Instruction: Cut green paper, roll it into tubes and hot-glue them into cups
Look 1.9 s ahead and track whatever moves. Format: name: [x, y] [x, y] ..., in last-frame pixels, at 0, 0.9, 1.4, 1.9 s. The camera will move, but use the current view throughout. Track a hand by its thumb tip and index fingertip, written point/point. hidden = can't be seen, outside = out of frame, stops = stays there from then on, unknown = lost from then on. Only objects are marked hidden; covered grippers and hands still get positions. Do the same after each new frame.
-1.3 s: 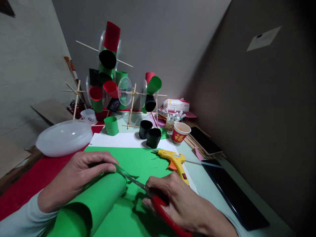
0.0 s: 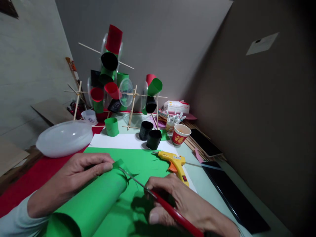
red-handled scissors: [157, 197] [157, 198] [164, 181] [159, 188]
curled green paper sheet: [89, 204] [84, 206] [56, 211] [118, 212]
left hand: [113, 165]/[113, 173] [110, 166]/[104, 177] [103, 169]/[98, 187] [132, 190]/[130, 201]
right hand: [141, 229]/[160, 206] [139, 233]/[159, 206] [147, 193]/[161, 193] [159, 178]/[143, 204]

